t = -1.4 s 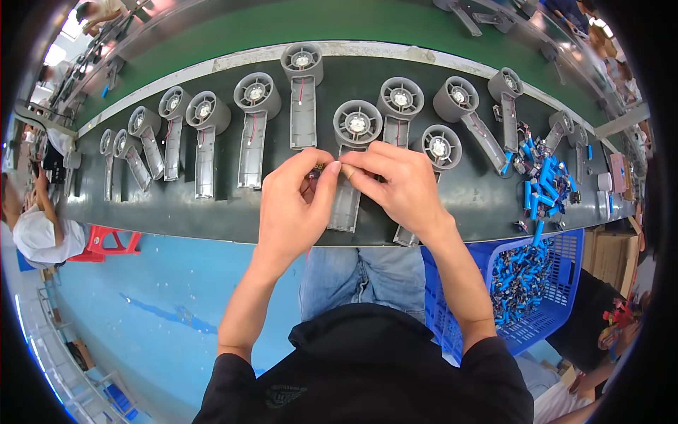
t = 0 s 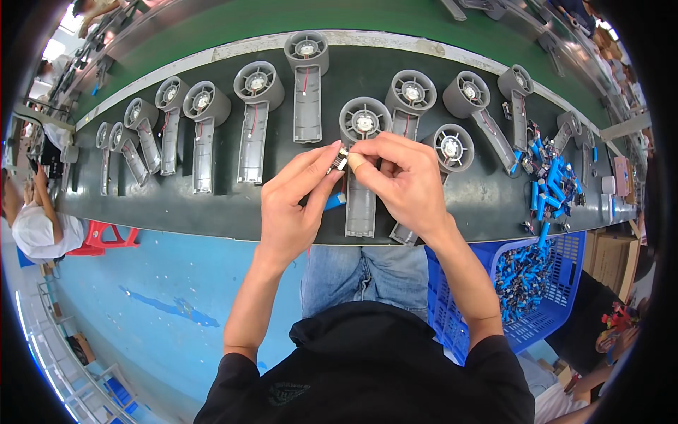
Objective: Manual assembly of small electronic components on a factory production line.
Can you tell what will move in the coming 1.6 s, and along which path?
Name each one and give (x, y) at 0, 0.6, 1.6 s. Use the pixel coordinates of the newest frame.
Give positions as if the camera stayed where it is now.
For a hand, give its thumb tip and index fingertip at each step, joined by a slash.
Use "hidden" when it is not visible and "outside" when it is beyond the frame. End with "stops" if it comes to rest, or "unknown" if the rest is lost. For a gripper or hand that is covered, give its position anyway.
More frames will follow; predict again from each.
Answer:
gray plastic fan housing: (362, 159) (362, 159) outside
small circuit board with blue battery: (339, 162) (339, 165) outside
left hand: (335, 176)/(339, 144) (331, 175)/(339, 147) outside
right hand: (355, 164)/(356, 155) (356, 160)/(356, 151) (330, 5)/(348, 22)

